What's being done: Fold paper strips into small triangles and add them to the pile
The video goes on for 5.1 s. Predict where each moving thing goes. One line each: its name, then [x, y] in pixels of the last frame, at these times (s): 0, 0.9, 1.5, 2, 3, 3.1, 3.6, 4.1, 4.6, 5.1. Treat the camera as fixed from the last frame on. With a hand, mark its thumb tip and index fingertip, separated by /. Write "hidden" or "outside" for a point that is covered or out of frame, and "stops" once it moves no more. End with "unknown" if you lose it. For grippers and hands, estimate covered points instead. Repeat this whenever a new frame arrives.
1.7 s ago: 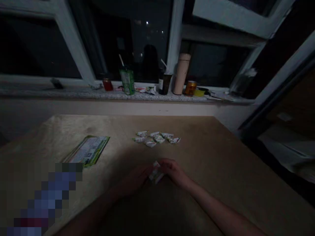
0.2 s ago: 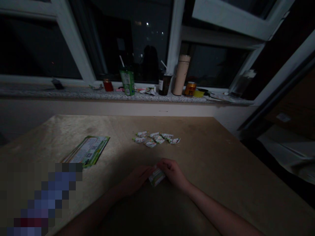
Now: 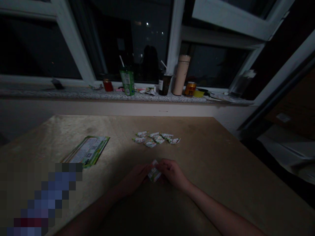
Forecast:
white and green folded paper: [154, 172] [154, 167] [157, 166] [158, 165] [157, 168] [157, 169] stops
left hand: [152, 165]/[153, 178] [150, 163]/[147, 176] [153, 166]/[148, 179] [153, 167]/[150, 179] [152, 167]/[151, 177] [152, 167]/[151, 173] [152, 172]/[150, 172] [153, 182]/[156, 177] [154, 176]/[157, 176] [153, 172]/[155, 176]
right hand: [156, 165]/[159, 173] [159, 164]/[158, 174] [153, 175]/[159, 186] [152, 177]/[160, 183] [162, 164]/[164, 161] [161, 165]/[163, 163] [160, 170]/[156, 168] [161, 178]/[156, 174] [158, 178]/[156, 176] [158, 178]/[162, 175]

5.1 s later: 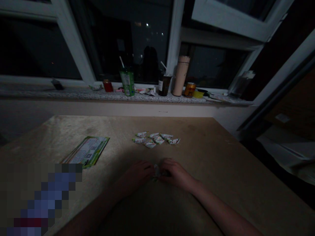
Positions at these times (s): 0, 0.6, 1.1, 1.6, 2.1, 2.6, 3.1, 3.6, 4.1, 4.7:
left hand: [153, 173]/[155, 177] [151, 170]/[150, 170] [151, 167]/[149, 170] [150, 167]/[148, 168] [150, 166]/[147, 165] [162, 200]/[161, 178] [162, 202]/[160, 178] [164, 204]/[160, 175] [164, 205]/[159, 173] [164, 201]/[161, 173]
right hand: [158, 179]/[162, 176] [158, 169]/[159, 171] [159, 168]/[159, 170] [158, 166]/[161, 168] [158, 166]/[161, 168] [158, 166]/[162, 170] [157, 165]/[162, 170] [157, 165]/[161, 169] [158, 166]/[162, 169] [161, 169]/[165, 167]

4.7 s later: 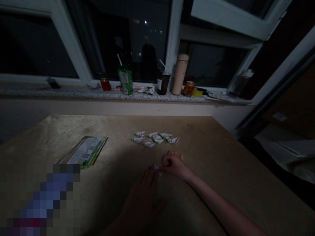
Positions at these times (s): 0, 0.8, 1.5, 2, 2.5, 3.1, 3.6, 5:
left hand: [163, 200]/[160, 173] [163, 204]/[161, 173] [164, 205]/[162, 172] [158, 198]/[156, 171] [156, 207]/[152, 174] [149, 208]/[150, 176] [148, 206]/[149, 176] [151, 169]/[154, 163]
right hand: [160, 169]/[164, 166] [163, 170]/[165, 163] [161, 170]/[163, 169] [161, 171]/[164, 165] [160, 171]/[162, 167] [157, 173]/[156, 167] [157, 172]/[157, 167] [159, 172]/[165, 168]

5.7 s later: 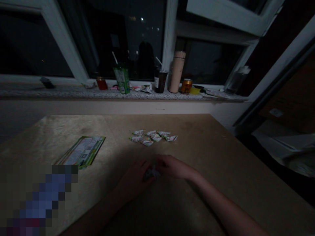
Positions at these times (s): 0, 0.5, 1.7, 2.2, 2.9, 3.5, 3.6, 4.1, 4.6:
white and green folded paper: [153, 172] [155, 174] [154, 167] [154, 165] [153, 164] [153, 166] [153, 165] [153, 166] [152, 163]
left hand: [155, 177]/[153, 170] [156, 177]/[159, 168] [152, 172]/[156, 166] [150, 165]/[153, 164] [149, 170]/[153, 164] [143, 173]/[154, 173] [144, 174]/[154, 173] [145, 172]/[153, 172] [149, 170]/[152, 167]
right hand: [158, 168]/[158, 169] [161, 163]/[160, 164] [157, 164]/[155, 163] [156, 164]/[158, 165] [156, 165]/[156, 159] [158, 166]/[154, 164] [158, 167]/[154, 167] [156, 179]/[154, 173] [154, 167]/[153, 169]

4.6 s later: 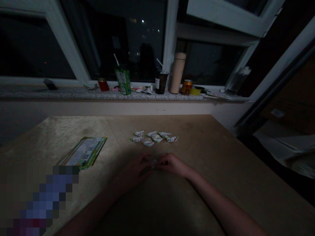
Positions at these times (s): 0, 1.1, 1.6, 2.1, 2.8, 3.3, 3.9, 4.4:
left hand: [150, 171]/[154, 168] [150, 163]/[150, 165] [151, 164]/[150, 165] stops
right hand: [156, 168]/[154, 170] [157, 169]/[161, 165] [157, 165]/[160, 165] [153, 163]/[158, 164] [155, 166]/[157, 166] [155, 165]/[158, 166] [155, 161]/[158, 164] [155, 162]/[158, 164]

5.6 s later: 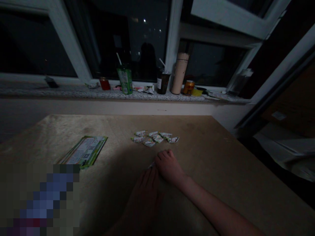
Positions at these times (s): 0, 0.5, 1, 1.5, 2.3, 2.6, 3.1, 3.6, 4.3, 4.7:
white and green folded paper: [153, 165] [153, 164] [155, 165] [156, 164] [158, 165] stops
left hand: [158, 188]/[159, 171] [165, 203]/[159, 173] [165, 203]/[157, 172] [161, 189]/[158, 169] [163, 197]/[160, 167] [164, 197]/[160, 168] [164, 197]/[161, 168] [164, 196]/[162, 168] [161, 191]/[162, 168] [163, 192]/[161, 168]
right hand: [157, 163]/[157, 163] [157, 162]/[158, 163] [156, 161]/[160, 164] [157, 161]/[161, 161] [163, 165]/[166, 167] [161, 165]/[166, 168] [161, 166]/[167, 166] [163, 168]/[170, 165] [162, 167]/[167, 167] [162, 167]/[166, 167]

